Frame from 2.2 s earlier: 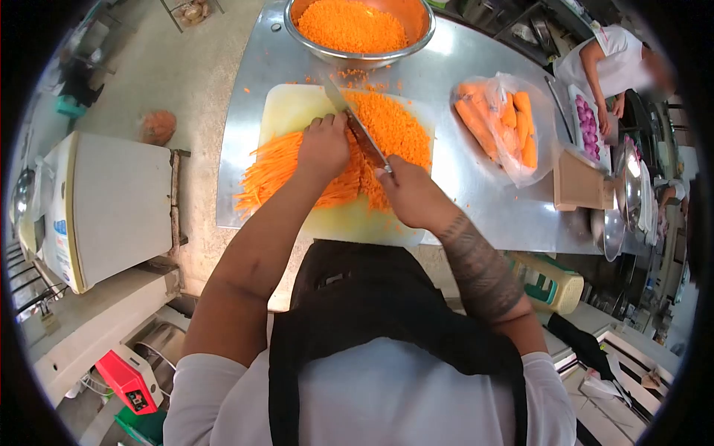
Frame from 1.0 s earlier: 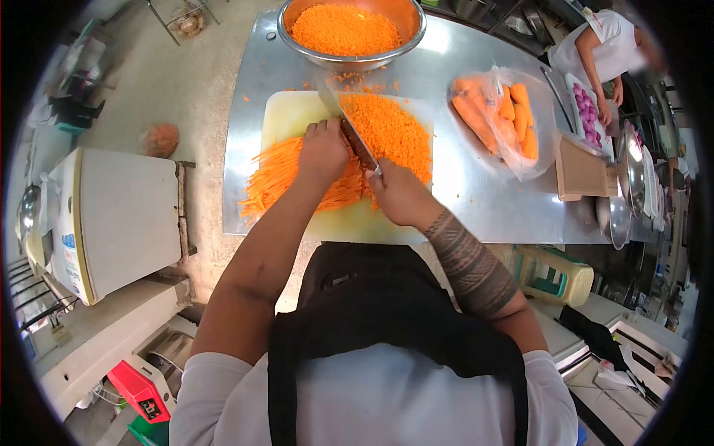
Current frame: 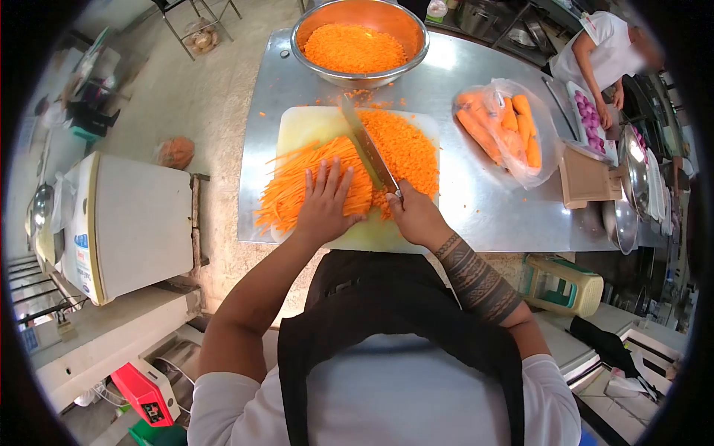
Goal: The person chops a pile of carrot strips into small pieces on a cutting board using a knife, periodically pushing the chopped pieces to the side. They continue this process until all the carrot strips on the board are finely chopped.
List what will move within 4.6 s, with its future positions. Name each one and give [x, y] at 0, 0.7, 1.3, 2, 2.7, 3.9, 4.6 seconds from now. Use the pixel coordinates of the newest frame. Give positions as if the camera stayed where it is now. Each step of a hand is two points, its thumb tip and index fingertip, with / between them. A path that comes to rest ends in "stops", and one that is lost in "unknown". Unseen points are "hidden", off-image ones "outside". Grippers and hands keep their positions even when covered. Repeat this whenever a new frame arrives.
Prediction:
left hand: [366, 218]/[350, 167] [319, 172]/[298, 139] [298, 160]/[298, 146] [303, 210]/[297, 208] [349, 171]/[339, 141] [352, 170]/[357, 155] [351, 169]/[356, 154]
right hand: [389, 196]/[399, 194] [384, 208]/[396, 207] [383, 205]/[395, 204] [380, 206]/[392, 203] [391, 210]/[399, 201] [393, 216]/[404, 214] [382, 209]/[392, 209]

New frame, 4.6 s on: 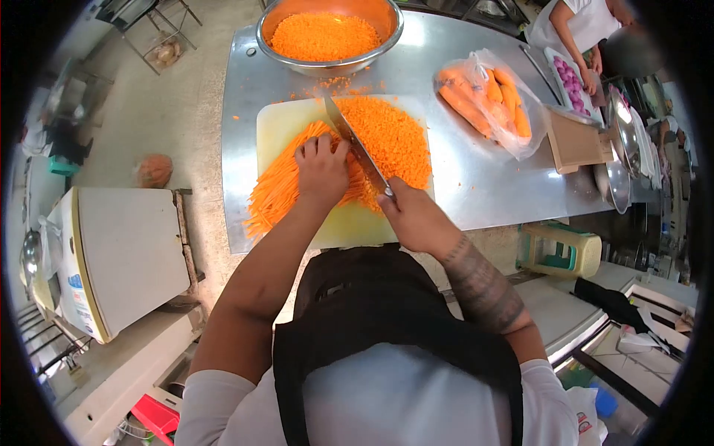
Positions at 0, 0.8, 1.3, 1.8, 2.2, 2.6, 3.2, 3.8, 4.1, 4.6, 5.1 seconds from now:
large kitchen knife: [357, 145] [360, 160] [357, 162] [362, 158] [363, 157] [365, 160] [365, 152] [364, 153] [363, 149] [358, 149] [345, 136]
bunch of carrot strips: [299, 178] [298, 178] [297, 178] [299, 180] [313, 184] [317, 179] [315, 179] [310, 179] [308, 183] [302, 183] [299, 186]
left hand: [338, 162]/[341, 145] [340, 159]/[342, 143] [338, 160]/[340, 146] [337, 150]/[336, 136] [322, 142]/[303, 123] [305, 134]/[296, 126] [306, 139]/[304, 143] [298, 120]/[295, 118] [329, 143]/[316, 134] [326, 138]/[322, 133] [327, 144]/[326, 134]
right hand: [379, 201]/[389, 199] [378, 217]/[388, 217] [371, 219]/[383, 221] [383, 215]/[393, 215] [384, 215]/[395, 213] [386, 216]/[398, 213] [392, 214]/[402, 210] [388, 218]/[398, 212] [388, 208]/[399, 204] [390, 199]/[398, 198] [379, 178]/[389, 176]

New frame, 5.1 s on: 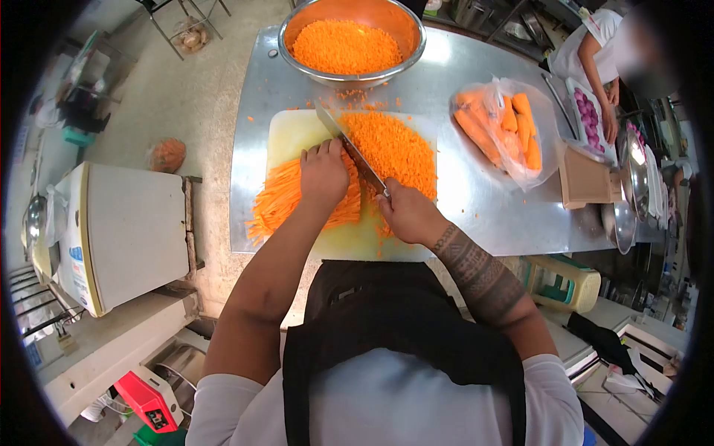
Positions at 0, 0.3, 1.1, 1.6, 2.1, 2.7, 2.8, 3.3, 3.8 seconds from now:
large kitchen knife: [354, 153] [350, 149] [355, 161] [359, 160] [362, 170] [363, 175] [361, 173] [362, 170] [362, 180]
left hand: [335, 158]/[336, 147] [336, 159]/[336, 146] [334, 158]/[333, 144] [340, 157]/[323, 133] [359, 215]/[342, 171] [355, 193]/[334, 161] [347, 179]/[334, 157] [343, 177]/[347, 160] [342, 172]/[345, 157]
right hand: [382, 199]/[392, 197] [375, 195]/[386, 192] [383, 215]/[392, 208] [384, 216]/[394, 214] [385, 229]/[395, 225] [381, 235]/[392, 232] [381, 234]/[391, 232] [377, 228]/[387, 227] [381, 244]/[392, 243]

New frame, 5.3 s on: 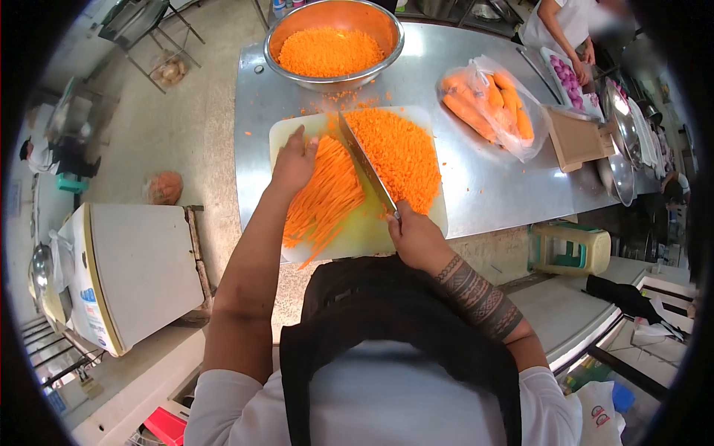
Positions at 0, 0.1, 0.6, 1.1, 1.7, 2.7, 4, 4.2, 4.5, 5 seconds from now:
bunch of carrot strips: [322, 192] [323, 191] [325, 193] [324, 195] [318, 197] [312, 197] [319, 195] [317, 194] [309, 197] [308, 200]
left hand: [316, 140]/[302, 129] [327, 151]/[311, 132] [317, 152]/[310, 142] [319, 153]/[321, 149] [315, 200]/[292, 165] [378, 205]/[365, 172] [315, 154]/[313, 155] [323, 149]/[319, 147] [331, 147]/[324, 145] [334, 164]/[334, 147]
right hand: [391, 219]/[401, 216] [392, 217]/[401, 215] [410, 224]/[418, 216] [405, 226]/[412, 216] [389, 229]/[400, 223] [390, 230]/[398, 225] [409, 214]/[417, 206] [407, 215]/[414, 206] [402, 210]/[410, 207] [412, 212]/[421, 207]

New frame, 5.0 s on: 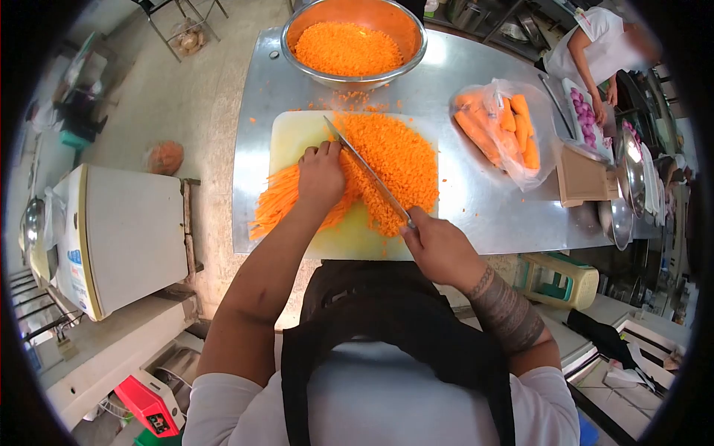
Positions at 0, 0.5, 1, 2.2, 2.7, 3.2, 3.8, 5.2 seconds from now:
large kitchen knife: [368, 172] [352, 153] [355, 170] [357, 170] [357, 187] [350, 171] [348, 176] [392, 183]
pile of diced carrot: [397, 163] [397, 163] [397, 163] [397, 163] [397, 163] [397, 163] [397, 163] [384, 182]
left hand: [333, 164]/[336, 147] [332, 163]/[333, 145] [331, 162]/[332, 148] [330, 176]/[329, 154] [332, 182]/[339, 164] [333, 180]/[340, 162] [333, 180]/[338, 165] [338, 241]/[343, 232]
right hand: [402, 228]/[413, 224] [379, 202]/[389, 200] [379, 222]/[390, 220] [371, 228]/[382, 227] [375, 256]/[387, 256] [359, 226]/[369, 231] [350, 232]/[361, 237] [400, 256]/[409, 247]

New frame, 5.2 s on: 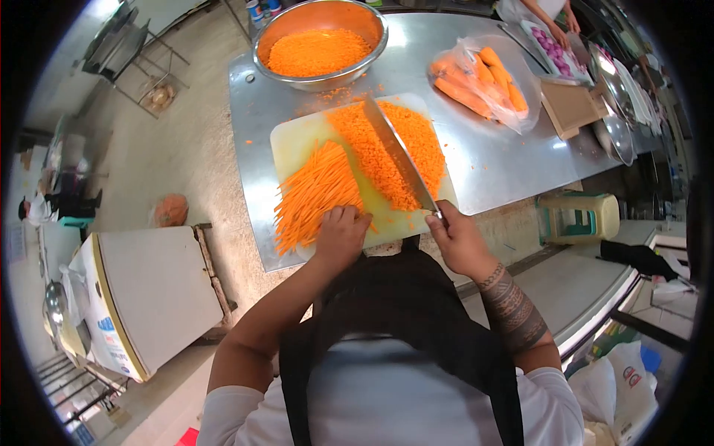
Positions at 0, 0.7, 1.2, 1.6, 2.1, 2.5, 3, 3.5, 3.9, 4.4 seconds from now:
large kitchen knife: [399, 155] [415, 131] [412, 135] [405, 139] [379, 143] [364, 149] [373, 149] [373, 150] [373, 150] [377, 156]
pile of diced carrot: [393, 152] [400, 139] stops
left hand: [364, 228]/[366, 218] [359, 203]/[321, 158] [359, 192]/[314, 150] [350, 163]/[308, 148] [336, 141]/[331, 140] [339, 147]/[334, 149] [368, 200]/[327, 161] [361, 167]/[327, 151] [341, 149]/[328, 149] [341, 164]/[338, 151]
right hand: [429, 219]/[434, 211] [454, 187]/[458, 194] [451, 190]/[452, 192] [447, 196]/[445, 189] [415, 185]/[424, 183] [408, 193]/[416, 187] [415, 189]/[423, 185] [415, 191]/[424, 187] [413, 192]/[421, 188] [429, 201]/[439, 197]

